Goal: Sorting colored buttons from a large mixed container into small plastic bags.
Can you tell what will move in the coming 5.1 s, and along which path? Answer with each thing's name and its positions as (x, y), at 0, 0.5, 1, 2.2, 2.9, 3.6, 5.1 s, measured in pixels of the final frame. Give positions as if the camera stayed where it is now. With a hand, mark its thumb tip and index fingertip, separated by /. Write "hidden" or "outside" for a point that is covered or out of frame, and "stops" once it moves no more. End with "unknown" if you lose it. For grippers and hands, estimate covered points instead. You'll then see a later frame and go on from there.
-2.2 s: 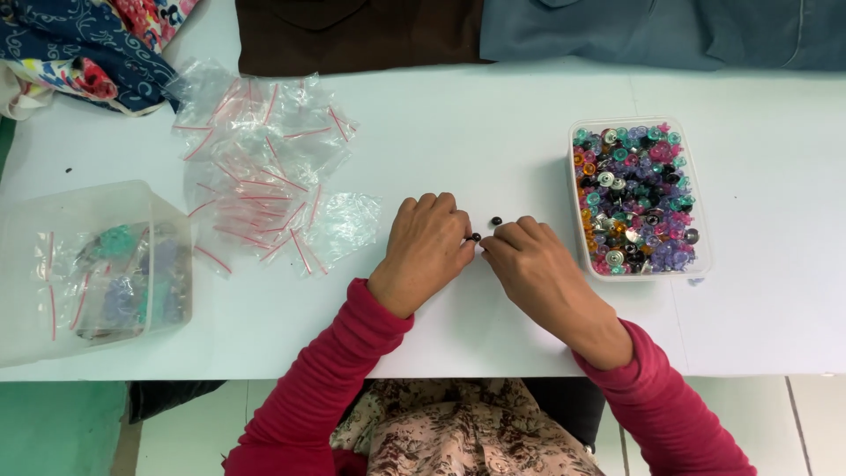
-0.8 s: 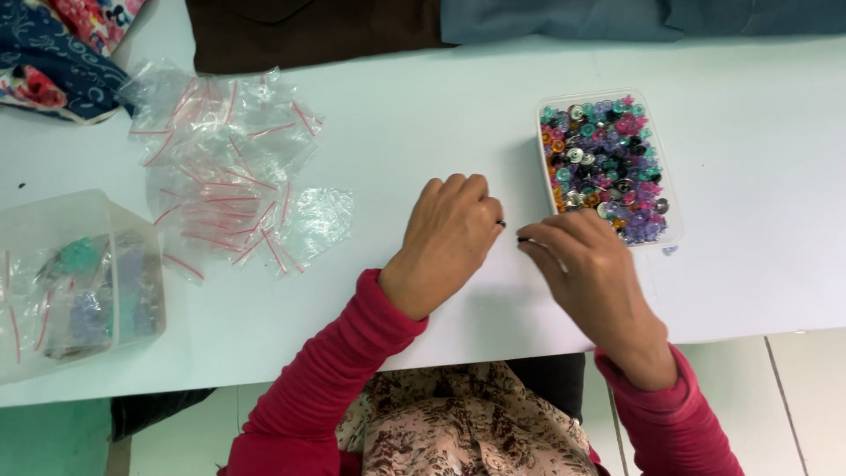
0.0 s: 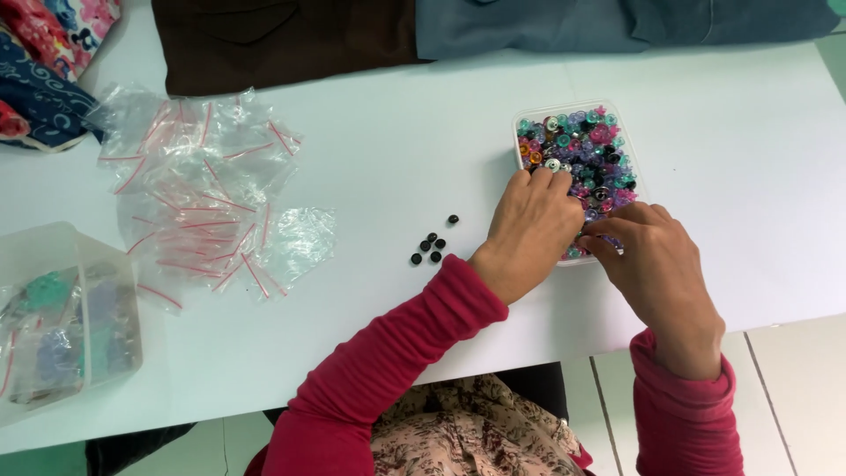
black button: hidden hidden (423, 251) (390, 238) (390, 238) (390, 238) hidden
left hand: (547, 221)/(556, 238) (552, 209)/(550, 227) (424, 256)/(417, 247) (550, 179)/(556, 182) (502, 215)/(500, 206) (579, 246)/(577, 235) (386, 240)/(398, 219)
right hand: (590, 243)/(590, 235) (588, 228)/(595, 229) (450, 254)/(452, 255) (597, 199)/(599, 190) (534, 218)/(526, 207) (614, 246)/(612, 228) (446, 238)/(434, 218)

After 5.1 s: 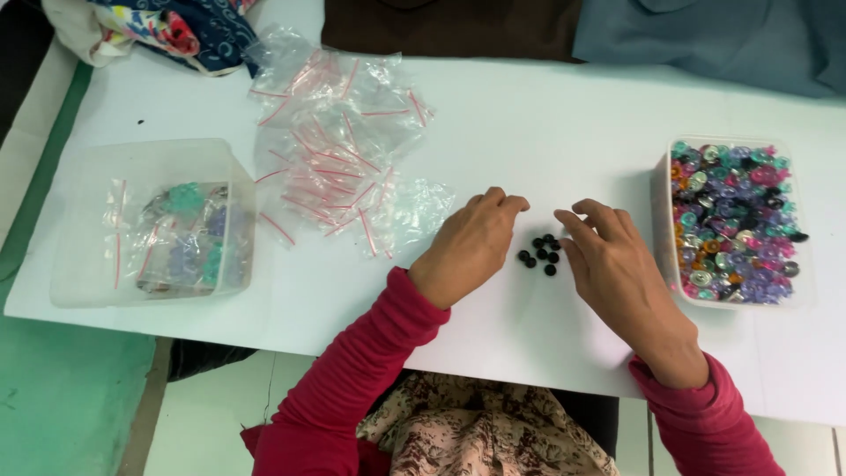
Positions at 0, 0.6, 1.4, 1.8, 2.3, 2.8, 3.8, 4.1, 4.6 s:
small clear zip bag: hidden hidden (369, 225) (473, 213) (531, 173) (535, 202) (534, 214) (506, 190) (511, 204)
left hand: (501, 228)/(518, 210) (397, 220)/(406, 191) (365, 228)/(363, 216) (455, 224)/(464, 199) (524, 180)/(521, 177) (527, 207)/(517, 208) (552, 230)/(549, 185) (529, 213)/(524, 162) (535, 238)/(536, 181)
right hand: (568, 241)/(560, 218) (447, 203)/(454, 180) (423, 211)/(424, 207) (476, 236)/(469, 235) (579, 190)/(585, 182) (541, 224)/(550, 199) (542, 230)/(546, 227) (558, 226)/(548, 203) (550, 224)/(543, 213)

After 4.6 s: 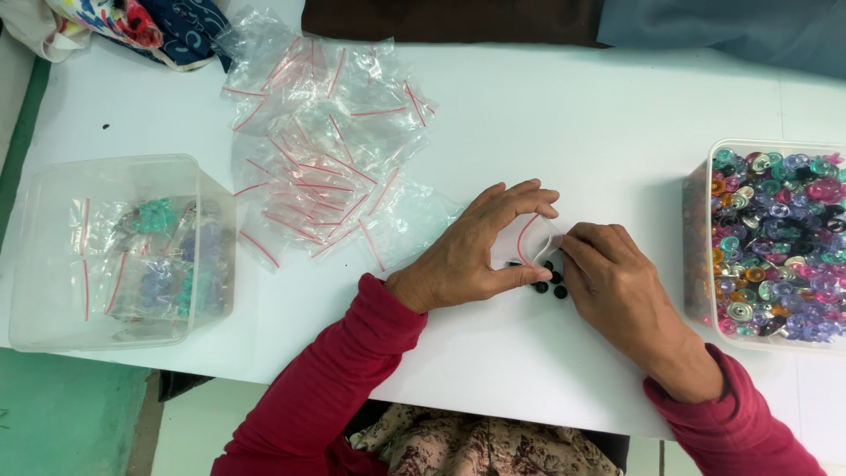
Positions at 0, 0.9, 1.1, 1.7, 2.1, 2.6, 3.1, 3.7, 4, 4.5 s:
small clear zip bag: (525, 239) (509, 222) (516, 228) (530, 245) (528, 248) (501, 212) (525, 237) (512, 223) (512, 225) (533, 252)
left hand: (552, 280)/(555, 214) (542, 259)/(536, 190) (545, 266)/(542, 200) (554, 280)/(557, 214) (553, 280)/(557, 216) (534, 246)/(521, 175) (550, 272)/(549, 206) (544, 263)/(534, 192) (544, 263)/(534, 195) (559, 284)/(561, 221)
right hand: (568, 252)/(560, 241) (583, 260)/(576, 232) (558, 272)/(559, 242) (565, 261)/(565, 249) (570, 261)/(573, 245) (523, 280)/(516, 246) (585, 251)/(585, 232) (587, 257)/(579, 245) (551, 282)/(544, 263) (575, 273)/(577, 255)

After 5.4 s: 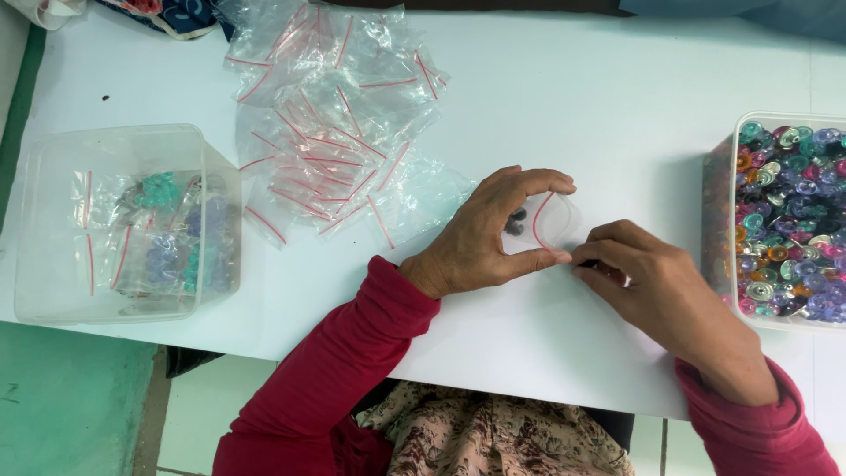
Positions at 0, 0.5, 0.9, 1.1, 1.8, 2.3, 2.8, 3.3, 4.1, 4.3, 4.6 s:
small clear zip bag: (541, 221) (551, 240) (535, 214) (549, 225) (602, 208) (596, 206) (590, 207) (584, 211) (572, 231) (567, 241) (578, 246)
left hand: (568, 259)/(565, 190) (576, 282)/(586, 211) (531, 205)/(574, 181) (536, 214)/(587, 195) (569, 236)/(565, 221) (560, 220)/(555, 229) (560, 225)/(546, 226) (564, 227)/(554, 229) (573, 248)/(569, 237) (577, 253)/(565, 244) (573, 243)/(568, 239)
right hand: (581, 274)/(572, 262) (605, 251)/(611, 242) (571, 242)/(570, 199) (555, 243)/(555, 240) (585, 237)/(591, 219) (587, 229)/(583, 218) (579, 232)/(575, 217) (574, 239)/(579, 240) (601, 232)/(605, 218) (596, 233)/(598, 235) (605, 231)/(597, 234)

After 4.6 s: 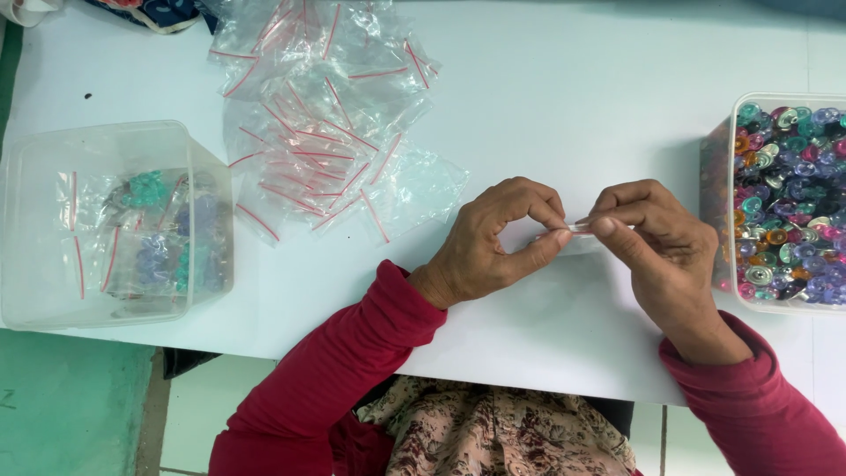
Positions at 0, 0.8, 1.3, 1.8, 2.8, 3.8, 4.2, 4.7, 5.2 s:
small clear zip bag: (571, 238) (537, 206) (219, 199) (192, 197) stops
teal button: hidden hidden hidden hidden hidden hidden hidden (776, 239) (688, 236)
teal button: hidden hidden hidden hidden hidden hidden hidden (790, 248) (586, 252)
left hand: (565, 237)/(560, 233) (474, 223)/(462, 229) (43, 282)/(49, 278) (110, 233)/(50, 212) (762, 192)/(781, 186) (781, 207)/(781, 197) (764, 208)/(765, 204) (742, 232)/(755, 220) (565, 243)/(567, 222)
right hand: (597, 224)/(589, 227) (539, 247)/(532, 236) (172, 247)/(169, 226) (336, 246)/(322, 204) (806, 221)/(809, 199) (812, 222)/(819, 207) (818, 228)/(822, 208) (794, 254)/(800, 226) (594, 254)/(586, 238)

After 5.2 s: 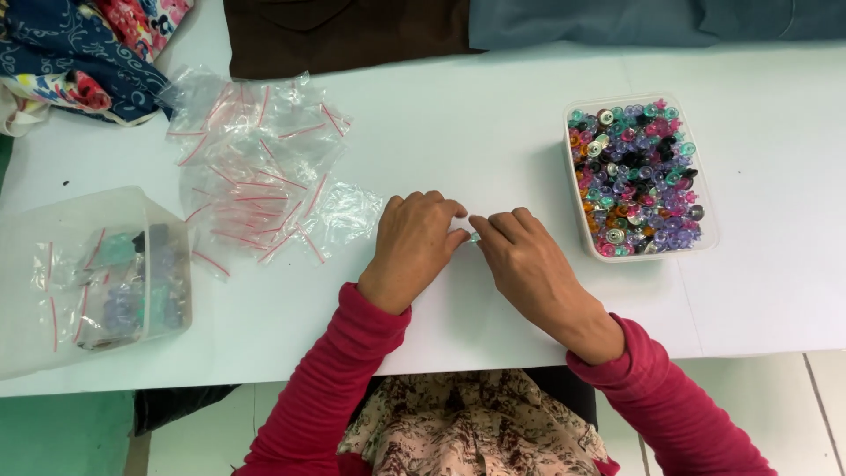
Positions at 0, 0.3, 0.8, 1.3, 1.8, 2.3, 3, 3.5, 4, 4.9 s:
teal button: (533, 204) (503, 209) (445, 218) stops
teal button: (475, 237) (466, 236) (449, 235) stops
teal button: hidden hidden hidden (556, 205) (492, 219) (438, 231) stops
teal button: hidden hidden hidden (568, 212) (469, 234) stops
teal button: hidden hidden hidden hidden hidden hidden hidden (470, 222) (456, 231) (430, 247)
teal button: hidden hidden hidden hidden hidden hidden (646, 198) (498, 238) (479, 234) (447, 229)
left hand: (459, 233)/(458, 215) (532, 206)/(538, 190) (576, 195)/(577, 203) (551, 213)/(544, 207) (462, 224)/(459, 208) (655, 186)/(645, 185) (637, 200)/(628, 189) (470, 226)/(465, 214) (468, 215)/(463, 198) (618, 170)/(618, 170)
right hand: (482, 238)/(473, 226) (571, 205)/(566, 199) (609, 211)/(614, 192) (567, 220)/(571, 199) (485, 246)/(480, 234) (711, 168)/(700, 152) (662, 207)/(662, 193) (500, 243)/(501, 231) (519, 228)/(517, 214) (645, 191)/(642, 182)

